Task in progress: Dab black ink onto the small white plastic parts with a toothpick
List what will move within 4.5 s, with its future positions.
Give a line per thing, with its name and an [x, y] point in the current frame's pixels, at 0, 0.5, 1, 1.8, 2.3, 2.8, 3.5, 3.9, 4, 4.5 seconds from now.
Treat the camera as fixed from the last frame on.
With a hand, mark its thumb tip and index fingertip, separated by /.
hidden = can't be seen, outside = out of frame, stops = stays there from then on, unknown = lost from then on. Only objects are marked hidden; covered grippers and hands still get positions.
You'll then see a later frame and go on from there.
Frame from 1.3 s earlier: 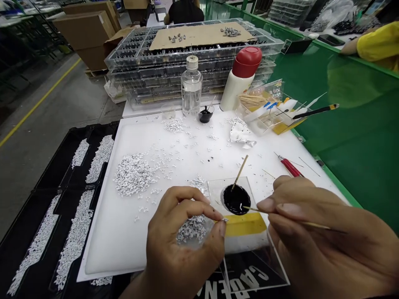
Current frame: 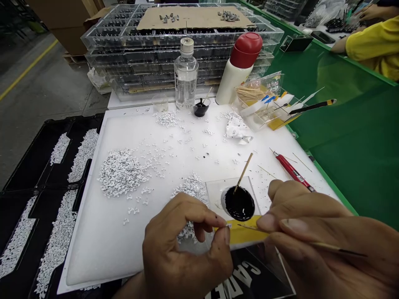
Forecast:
ink-tipped wooden toothpick: [291, 236] [294, 247] [290, 247] [289, 247] [289, 248] [307, 251] [291, 224] [304, 237] [305, 247] [289, 246]

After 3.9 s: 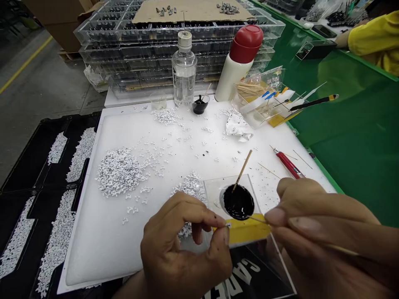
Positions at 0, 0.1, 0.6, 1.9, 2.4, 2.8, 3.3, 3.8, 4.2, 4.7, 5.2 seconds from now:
ink-tipped wooden toothpick: [309, 239] [311, 250] [294, 250] [294, 248] [292, 246] [320, 234] [321, 191] [297, 175] [293, 174] stops
right hand: [253, 227]/[279, 222] [253, 242]/[286, 223] [245, 290]/[285, 242] [243, 253]/[284, 242] [243, 263]/[265, 257] [280, 231]/[298, 217] [317, 188]/[320, 187] [300, 171]/[291, 171] [297, 170]/[289, 167] [296, 170]/[289, 169] [291, 169]/[286, 166]

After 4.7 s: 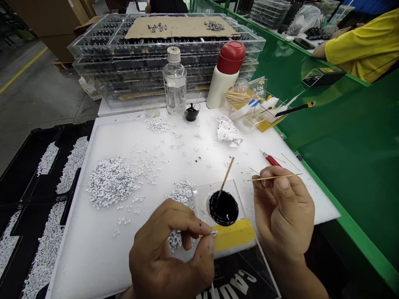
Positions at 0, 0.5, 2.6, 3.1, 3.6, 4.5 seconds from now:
ink-tipped wooden toothpick: [274, 178] [273, 177] [277, 236] [276, 234] [273, 249] [258, 250]
right hand: [277, 174]/[272, 173] [272, 173]/[270, 170] [243, 233]/[268, 227] [243, 224]/[250, 224] [247, 259]/[258, 255] [242, 247]/[253, 249]

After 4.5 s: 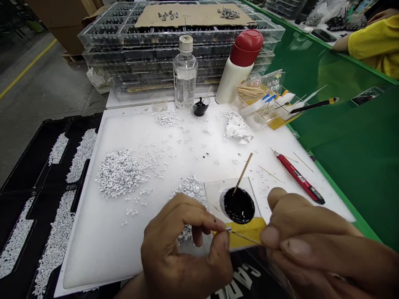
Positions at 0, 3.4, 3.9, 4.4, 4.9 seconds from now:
ink-tipped wooden toothpick: [291, 253] [287, 255] [288, 255] [286, 255] [304, 240]

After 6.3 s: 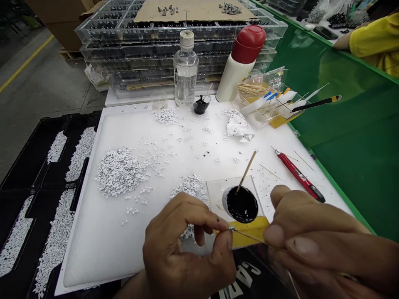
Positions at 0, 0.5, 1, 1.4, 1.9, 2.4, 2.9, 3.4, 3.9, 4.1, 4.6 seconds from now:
ink-tipped wooden toothpick: [295, 254] [294, 252] [295, 253] [294, 252] [296, 253] [295, 253] [295, 253] [293, 253] [294, 252] [293, 253] [304, 255]
right hand: [281, 257]/[265, 239] [248, 255]/[280, 253] unknown

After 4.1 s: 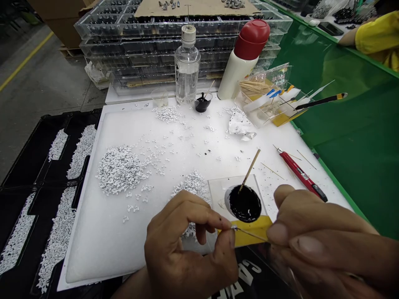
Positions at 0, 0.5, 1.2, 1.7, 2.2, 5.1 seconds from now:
ink-tipped wooden toothpick: [300, 254] [311, 256] [306, 232] [318, 247] [302, 261] hidden
right hand: [253, 278]/[290, 259] [257, 268]/[294, 254] [247, 288]/[289, 279] [246, 280]/[282, 269] [266, 257]/[271, 246] unknown

